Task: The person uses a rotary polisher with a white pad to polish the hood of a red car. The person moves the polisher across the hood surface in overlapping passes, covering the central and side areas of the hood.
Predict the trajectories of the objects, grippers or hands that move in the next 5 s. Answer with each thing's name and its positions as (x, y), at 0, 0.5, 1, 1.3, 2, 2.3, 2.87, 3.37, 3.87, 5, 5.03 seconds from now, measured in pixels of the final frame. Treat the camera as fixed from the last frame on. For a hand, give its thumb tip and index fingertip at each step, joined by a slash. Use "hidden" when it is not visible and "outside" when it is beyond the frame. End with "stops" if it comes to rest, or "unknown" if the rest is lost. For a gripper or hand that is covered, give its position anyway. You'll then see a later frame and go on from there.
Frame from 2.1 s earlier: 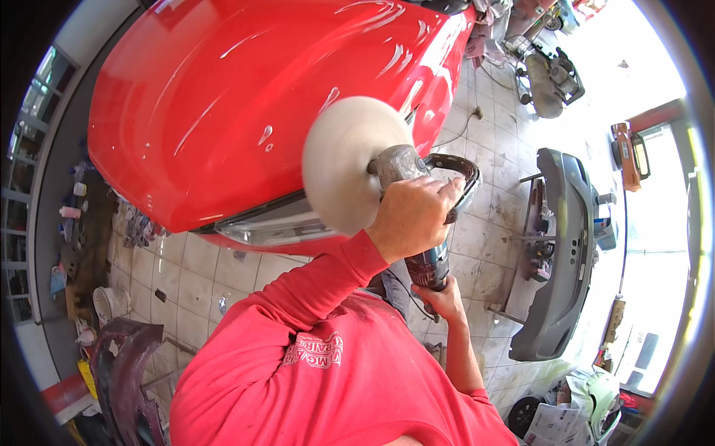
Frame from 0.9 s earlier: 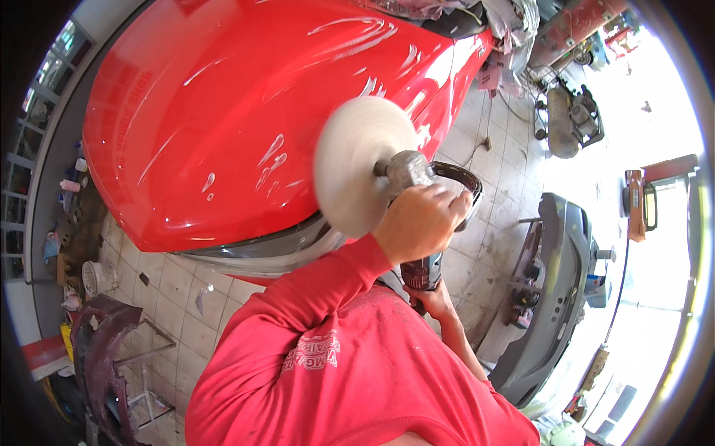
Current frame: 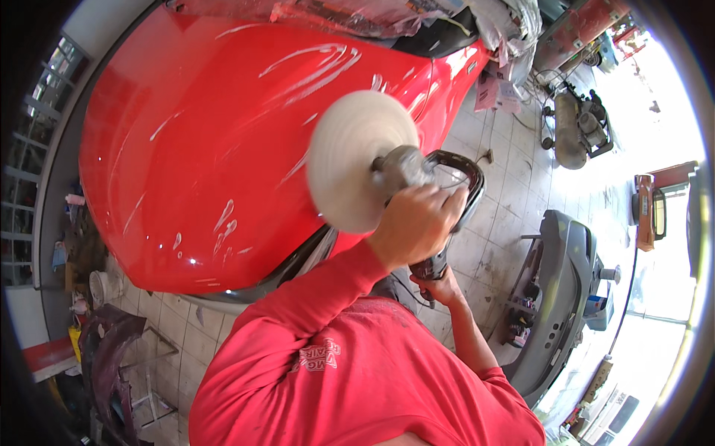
teal rotary polisher with white pad: (411, 210) (386, 244) (461, 138) (436, 179) (382, 257) (350, 282) (283, 319) (266, 319) (300, 287) (373, 206) (364, 216)
left hand: (449, 215)/(459, 193) (422, 271)/(441, 230) (494, 122)/(499, 104) (479, 181)/(489, 154) (406, 295)/(414, 263) (374, 336)/(375, 305) (276, 368)/(252, 347) (224, 327)/(198, 294) (252, 281)/(232, 241) (313, 163)/(292, 126) (296, 171)/(275, 134)
right hand: (411, 280)/(420, 282) (397, 306)/(401, 299) (450, 213)/(456, 219) (432, 257)/(440, 258) (402, 305)/(406, 300) (390, 321)/(394, 312) (360, 340)/(362, 322) (363, 366)/(376, 332) (387, 346)/(403, 314) (456, 273)/(448, 257) (454, 282)/(443, 257)

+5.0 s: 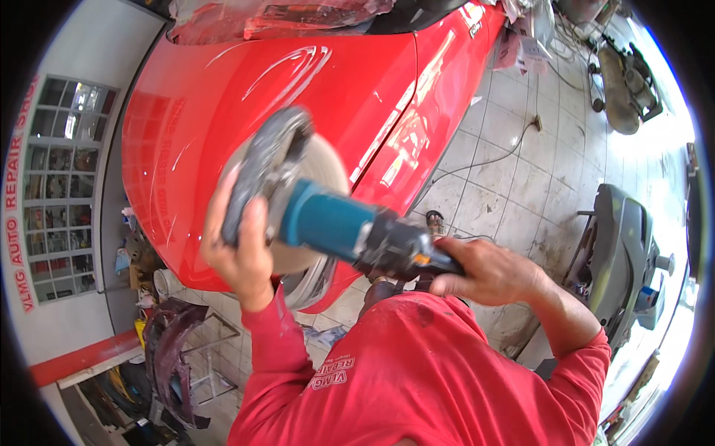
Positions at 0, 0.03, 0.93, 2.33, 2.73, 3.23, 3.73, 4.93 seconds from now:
teal rotary polisher with white pad: (324, 223) (314, 234) (437, 101) (237, 293) (309, 226) (317, 155) (193, 286) (258, 174)
left hand: (252, 198)/(236, 166) (241, 207)/(225, 176) (392, 32)/(374, 18) (189, 285)/(177, 269) (247, 201)/(233, 169) (266, 102)/(245, 93) (155, 266)/(150, 261) (202, 152)/(182, 140)
right hand: (430, 284)/(443, 258) (427, 294)/(436, 258) (530, 205)/(516, 174) (352, 331)/(354, 287) (446, 301)/(445, 262) (482, 240)/(471, 205) (290, 305)/(279, 265) (418, 197)/(397, 154)

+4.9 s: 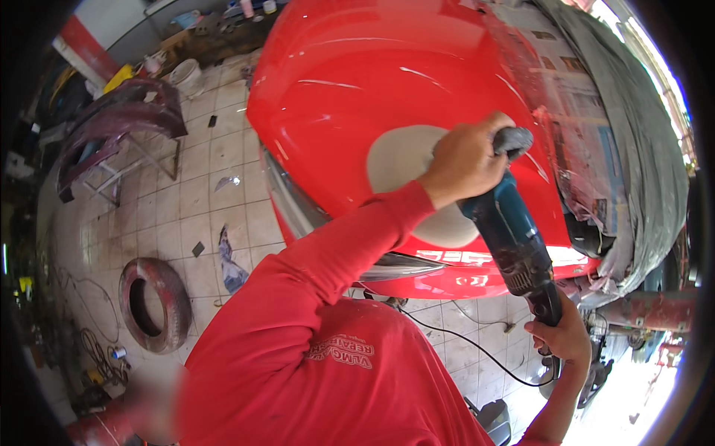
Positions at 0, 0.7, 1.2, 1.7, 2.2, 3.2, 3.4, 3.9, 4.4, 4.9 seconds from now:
teal rotary polisher with white pad: (496, 212) (438, 185) (578, 246) (462, 211) (281, 166) (567, 252) (529, 244) (319, 187) (486, 235) (566, 269)
left hand: (502, 151)/(509, 128) (418, 121)/(419, 93) (592, 198)/(598, 185) (462, 151)/(472, 122) (257, 119)/(252, 95) (587, 211)/(597, 199) (547, 195)/(560, 177) (296, 129)/(295, 100) (506, 179)/(503, 152) (602, 242)/(601, 226)
right hand: (528, 328)/(536, 300) (498, 298)/(504, 267) (577, 345)/(584, 324) (497, 328)/(506, 304) (352, 270)/(369, 245) (552, 357)/(561, 339) (522, 354)/(533, 331) (377, 306)/(391, 279) (465, 353)/(478, 332) (517, 358)/(527, 345)

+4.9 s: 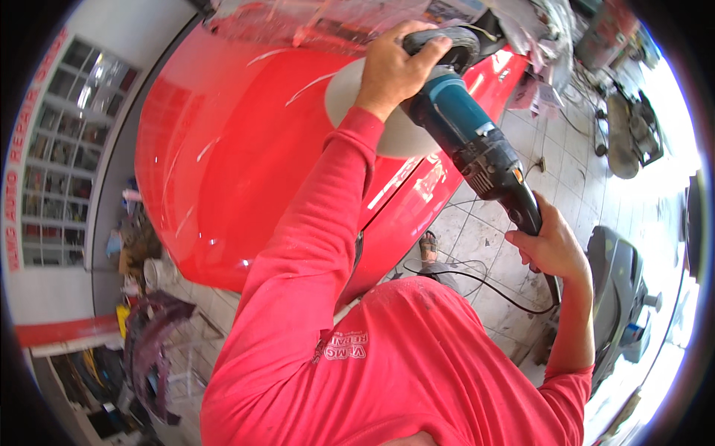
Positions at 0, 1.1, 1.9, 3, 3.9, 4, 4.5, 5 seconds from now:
teal rotary polisher with white pad: (449, 115) (320, 263) (468, 154) (410, 205) (301, 292) (264, 304) (275, 270) (459, 116)
left hand: (444, 45)/(430, 33) (262, 246)/(245, 213) (471, 97)/(457, 70) (391, 151)/(388, 110) (249, 291)/(231, 257) (216, 300)/(202, 273) (220, 242)/(216, 212) (458, 40)/(456, 26)
right hand: (509, 239)/(514, 212) (430, 337)/(426, 308) (523, 268)/(512, 250) (471, 317)/(469, 294) (407, 349)/(410, 326) (368, 351)/(369, 326) (378, 350)/(381, 314) (508, 246)/(505, 223)

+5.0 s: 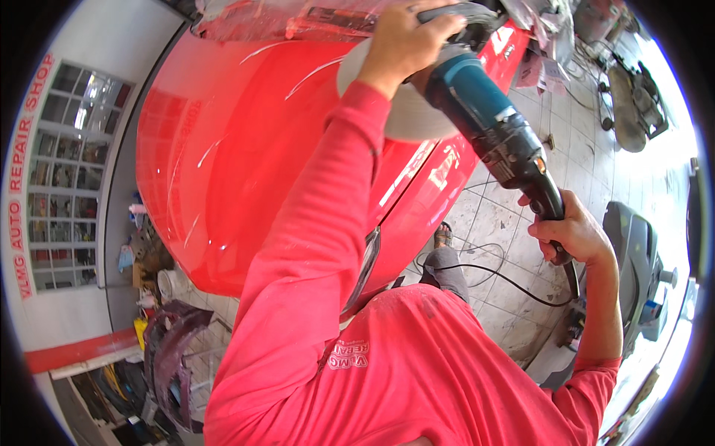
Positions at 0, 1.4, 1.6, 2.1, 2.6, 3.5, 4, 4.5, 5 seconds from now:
teal rotary polisher with white pad: (467, 97) (453, 136) (478, 102) (318, 253) (246, 290) (308, 207) (209, 312) (296, 208) (405, 80)
left hand: (455, 14)/(450, 0) (441, 62)/(442, 40) (475, 24)/(473, 14) (251, 233)/(239, 199) (189, 265)/(184, 244) (231, 174)/(228, 160) (168, 303)/(166, 296) (221, 172)/(220, 160) (377, 10)/(362, 5)
right hand: (530, 233)/(524, 208) (503, 273)/(507, 248) (526, 235)/(526, 215) (448, 319)/(449, 284) (380, 323)/(362, 281) (471, 255)/(456, 214) (304, 307)/(284, 281) (470, 248)/(455, 207) (517, 209)/(515, 173)

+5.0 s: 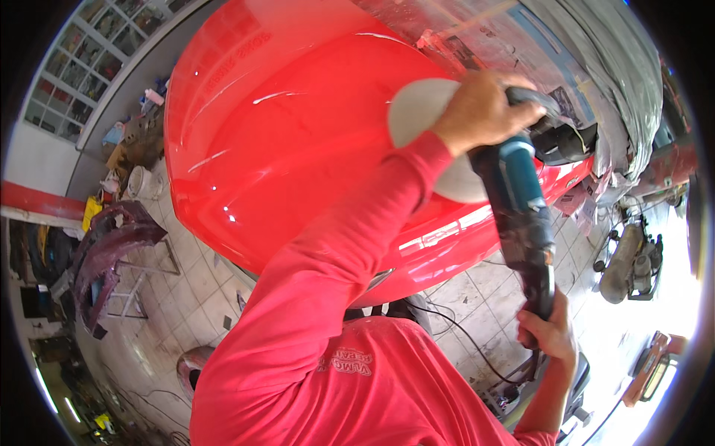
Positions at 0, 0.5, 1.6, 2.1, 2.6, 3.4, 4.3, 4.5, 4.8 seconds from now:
teal rotary polisher with white pad: (506, 173) (420, 113) (411, 61) (466, 104) (393, 36) (385, 95) (270, 167) (395, 131) (462, 131)
left hand: (534, 108)/(521, 89) (414, 27)/(411, 24) outside (477, 38)/(470, 35) outside (388, 28)/(388, 27) (220, 107)/(222, 106) (395, 65)/(388, 58) (492, 63)/(464, 57)
right hand: (516, 316)/(527, 287) (422, 274)/(417, 224) (438, 198)/(418, 166) (479, 275)/(464, 241) (426, 146)/(406, 130) (410, 262)/(416, 235) (351, 297)/(342, 252) (428, 296)/(426, 253) (467, 281)/(470, 229)

